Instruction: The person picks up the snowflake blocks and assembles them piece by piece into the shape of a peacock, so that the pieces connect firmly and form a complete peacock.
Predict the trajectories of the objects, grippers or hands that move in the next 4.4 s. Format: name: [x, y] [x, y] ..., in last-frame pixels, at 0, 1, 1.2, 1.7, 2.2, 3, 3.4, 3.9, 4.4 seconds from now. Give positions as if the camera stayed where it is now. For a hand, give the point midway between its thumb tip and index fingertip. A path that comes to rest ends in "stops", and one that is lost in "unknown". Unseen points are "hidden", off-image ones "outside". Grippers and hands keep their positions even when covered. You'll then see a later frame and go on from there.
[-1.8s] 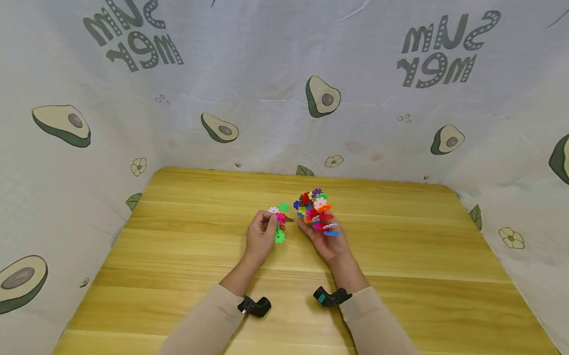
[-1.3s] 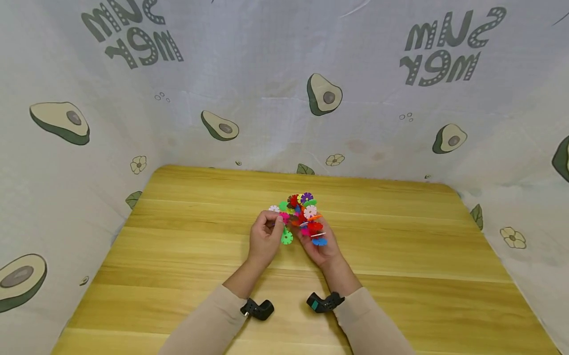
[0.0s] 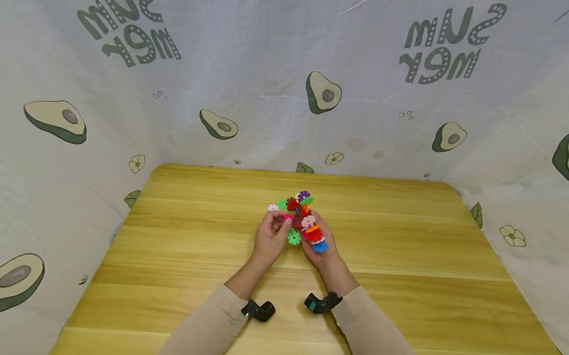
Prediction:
small pink and green snowflake block cluster: [292, 225] [290, 229] [287, 232] [285, 234] [285, 234] [284, 233] [281, 232] [284, 231] [291, 232]
left hand: [300, 219] [302, 223] [302, 221] [304, 224] [306, 223] [306, 225] [304, 224] [306, 222] [291, 209]

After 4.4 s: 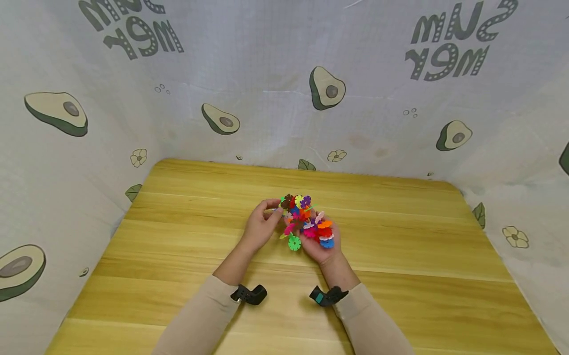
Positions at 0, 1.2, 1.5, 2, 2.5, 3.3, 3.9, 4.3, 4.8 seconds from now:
large multicolored snowflake block assembly: [307, 221] [327, 216] [343, 215] [360, 212] [369, 214] stops
small pink and green snowflake block cluster: [292, 230] [316, 223] [332, 220] [350, 212] [360, 210] stops
left hand: [292, 206] [295, 212] [293, 218] [293, 223] [290, 220] [286, 217] [289, 218] [285, 211] [285, 211]
right hand: [319, 207] [354, 206] [371, 204] [388, 205] [408, 207] [314, 211] [296, 219] [297, 217] [293, 220]

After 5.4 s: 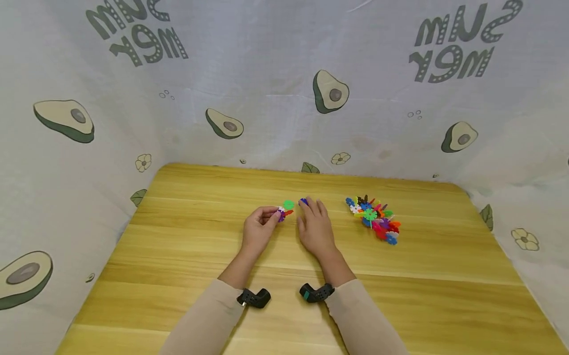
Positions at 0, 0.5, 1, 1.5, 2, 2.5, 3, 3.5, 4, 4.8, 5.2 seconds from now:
purple snowflake block: [281, 216] [278, 213] [280, 215] [280, 216] [282, 215] [269, 209] [272, 208] [274, 207] [278, 209] [281, 209] [276, 206]
red snowflake block: [289, 212] [277, 203] [280, 205] [280, 206] [282, 205] [262, 201] [262, 206] [264, 207] [268, 211] stops
dark blue snowflake block: [304, 201] [298, 217] [289, 217] [287, 217] [287, 215] [277, 205] [277, 200] [275, 198] [277, 199] [278, 201] [271, 197]
green snowflake block: [289, 205] [289, 205] [289, 205] [289, 205] [289, 205] [289, 204] [293, 212] [297, 214] [286, 215] [288, 214] [285, 210]
left hand: [290, 213] [284, 211] [287, 214] [287, 215] [288, 215] [275, 208] [277, 206] [280, 208] [285, 211] [288, 214] [283, 210]
right hand: [307, 211] [304, 214] [302, 213] [297, 217] [302, 220] [296, 215] [294, 220] [305, 214] [298, 214] stops

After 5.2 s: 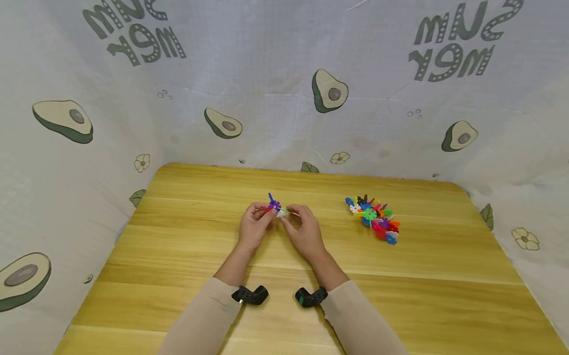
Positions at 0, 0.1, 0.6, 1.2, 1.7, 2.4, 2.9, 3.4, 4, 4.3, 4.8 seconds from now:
purple snowflake block: [275, 206] [270, 202] [263, 204] [266, 208] [266, 208] [270, 213] [271, 215] [274, 216] [276, 217] [275, 216] hidden
red snowflake block: [268, 210] [264, 207] hidden hidden hidden hidden [265, 223] hidden hidden hidden [281, 227]
dark blue snowflake block: [270, 197] [264, 194] [258, 196] [259, 205] [260, 211] [265, 216] [266, 218] [268, 220] [270, 221] [272, 220] [275, 229]
green snowflake block: [284, 210] [279, 207] [271, 208] [274, 211] [274, 205] [278, 208] stops
white snowflake block: [280, 213] [280, 213] [287, 222] [285, 226] [286, 221] [286, 213] stops
left hand: [283, 210] [279, 207] [269, 202] [273, 206] [276, 211] [284, 216] [285, 218] [287, 220] [288, 222] [290, 219] [287, 212]

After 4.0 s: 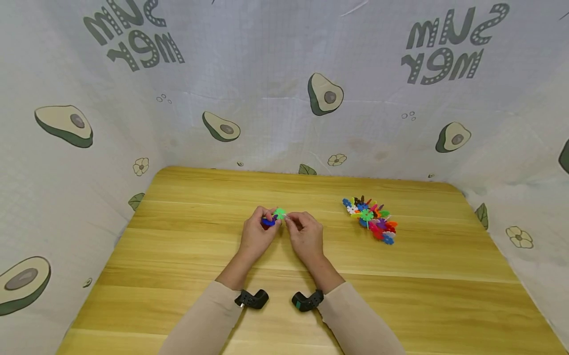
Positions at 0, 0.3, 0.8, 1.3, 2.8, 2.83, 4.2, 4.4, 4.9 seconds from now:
large multicolored snowflake block assembly: [371, 219] [371, 219] [371, 219] [371, 219] [329, 226] [328, 226] [318, 223] [317, 221] [313, 216]
right hand: [295, 219] [296, 217] [296, 215] [353, 191] [349, 210] [348, 210] [332, 218] [331, 215] [330, 210]

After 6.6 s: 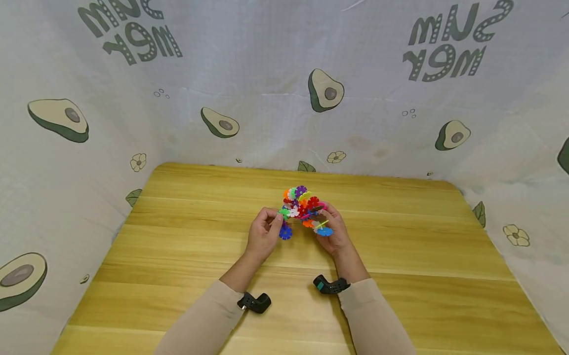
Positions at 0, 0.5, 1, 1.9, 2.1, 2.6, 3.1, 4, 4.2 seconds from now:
large multicolored snowflake block assembly: [307, 208] [306, 209] [308, 209] [306, 209] [303, 210] [302, 210] [302, 205] [292, 208] [293, 209]
left hand: [291, 218] [289, 218] [292, 220] [290, 218] [290, 218] [289, 207] [302, 213] [298, 215] [297, 215]
right hand: [327, 207] [325, 207] [327, 207] [325, 207] [323, 207] [322, 206] [317, 209] [299, 219] [300, 218]

